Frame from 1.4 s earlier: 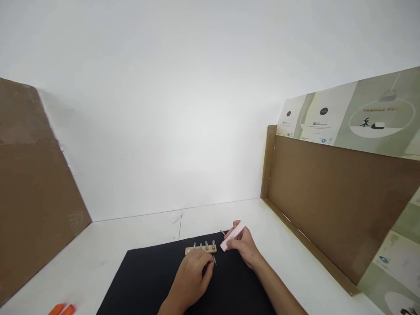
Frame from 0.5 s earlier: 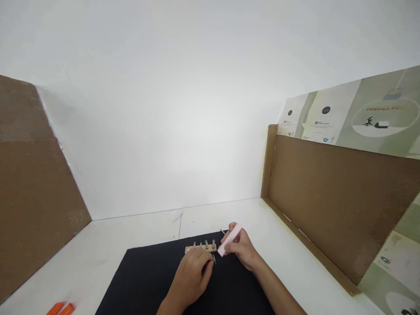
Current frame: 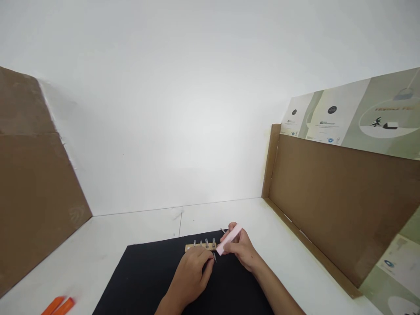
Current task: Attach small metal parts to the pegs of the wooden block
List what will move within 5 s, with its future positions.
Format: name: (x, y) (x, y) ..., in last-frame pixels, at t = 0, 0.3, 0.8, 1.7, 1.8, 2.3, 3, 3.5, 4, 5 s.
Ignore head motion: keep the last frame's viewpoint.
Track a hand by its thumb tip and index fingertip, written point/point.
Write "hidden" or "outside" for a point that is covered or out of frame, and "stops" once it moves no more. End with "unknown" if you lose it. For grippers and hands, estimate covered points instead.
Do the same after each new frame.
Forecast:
pink pen-shaped screwdriver: (229, 239) (231, 237) (233, 234) (232, 237) (232, 236) (232, 240) (234, 242) (234, 236) (236, 232) (233, 237)
right hand: (225, 253)/(231, 233) (226, 247)/(233, 229) (227, 241)/(236, 227) (227, 245)/(234, 229) (227, 245)/(234, 228) (228, 250)/(234, 231) (231, 253)/(235, 232) (228, 244)/(236, 227) (229, 240)/(239, 226) (228, 246)/(237, 230)

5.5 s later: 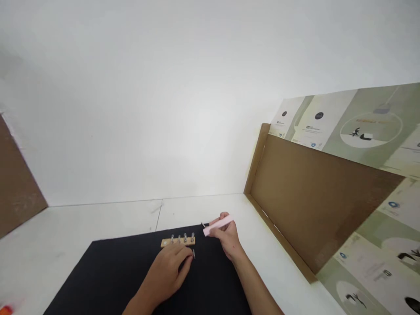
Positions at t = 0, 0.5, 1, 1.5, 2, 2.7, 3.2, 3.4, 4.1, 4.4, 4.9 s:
pink pen-shaped screwdriver: (218, 225) (214, 233) (210, 239) (207, 239) stops
left hand: (190, 256)/(194, 259) (190, 258)/(194, 259) (189, 257)/(192, 260) (188, 259)/(190, 265) stops
right hand: (211, 233)/(222, 221) (207, 242)/(216, 225) (204, 248)/(208, 234) (202, 250)/(205, 236) stops

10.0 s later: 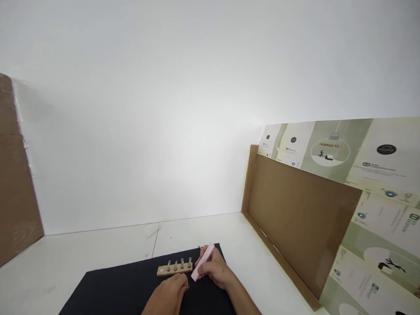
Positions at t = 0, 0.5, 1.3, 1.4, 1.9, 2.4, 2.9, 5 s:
pink pen-shaped screwdriver: (203, 262) (203, 261) (203, 260) (202, 261) (208, 253) (217, 250) (213, 255) (205, 268)
small metal screw: (188, 284) (188, 281) (188, 283) (187, 283) (163, 254) (164, 264) (163, 264) hidden
left hand: (182, 284)/(186, 294) (183, 279)/(186, 290) (184, 282)/(186, 292) (184, 282)/(187, 292) (162, 254)/(166, 254) (160, 266)/(164, 268) (160, 268)/(162, 269) outside
right hand: (198, 271)/(202, 257) (199, 270)/(202, 256) (198, 269)/(202, 255) (198, 269)/(202, 255) (205, 257)/(208, 244) (215, 253)/(215, 245) (214, 258)/(213, 242) unknown

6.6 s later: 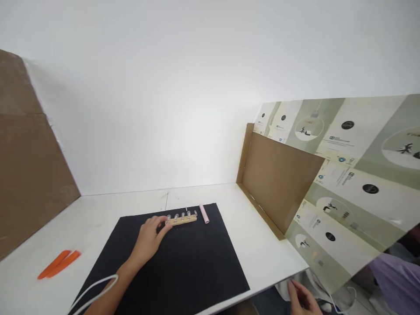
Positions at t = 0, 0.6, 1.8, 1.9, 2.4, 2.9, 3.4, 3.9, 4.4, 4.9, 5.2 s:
wooden block with metal pegs: (181, 220) (186, 223) (182, 218) (182, 219) (181, 211) stops
small metal screw: hidden hidden hidden hidden (168, 218) (170, 215) (179, 220) stops
silver screwdriver bit: (186, 209) (186, 209) hidden hidden (187, 233) (179, 224) (183, 220) (183, 221) (188, 214) stops
left hand: (171, 224)/(168, 220) (180, 227)/(180, 225) (177, 225)/(179, 228) (176, 224)/(178, 227) (168, 216)/(167, 217) (171, 215)/(170, 216) (179, 220)/(182, 221) stops
right hand: (288, 281)/(291, 283) (212, 210)/(214, 208) (193, 205)/(192, 203) (198, 199)/(197, 201) (190, 236)/(189, 233) (180, 225)/(182, 224) (184, 223)/(186, 221) (184, 223)/(187, 223) (188, 216)/(190, 217) (187, 219)/(189, 219) (188, 216)/(192, 217)

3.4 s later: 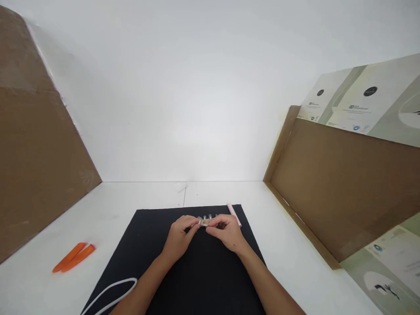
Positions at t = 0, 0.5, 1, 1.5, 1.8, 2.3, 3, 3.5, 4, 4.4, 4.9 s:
silver screwdriver bit: (205, 226) (205, 227) (210, 218) (208, 221) (211, 219) (210, 218) (211, 219) (211, 216) (207, 219) (202, 232) (207, 227)
right hand: (206, 229)/(207, 226) (206, 229)/(209, 229) (211, 220)/(213, 221) (209, 224)/(211, 224) (211, 221)/(215, 222) (211, 220)/(214, 221) (211, 222)/(215, 223) (211, 219)/(215, 220) (208, 223)/(212, 223) (205, 238)/(208, 235) (207, 234)/(211, 229)

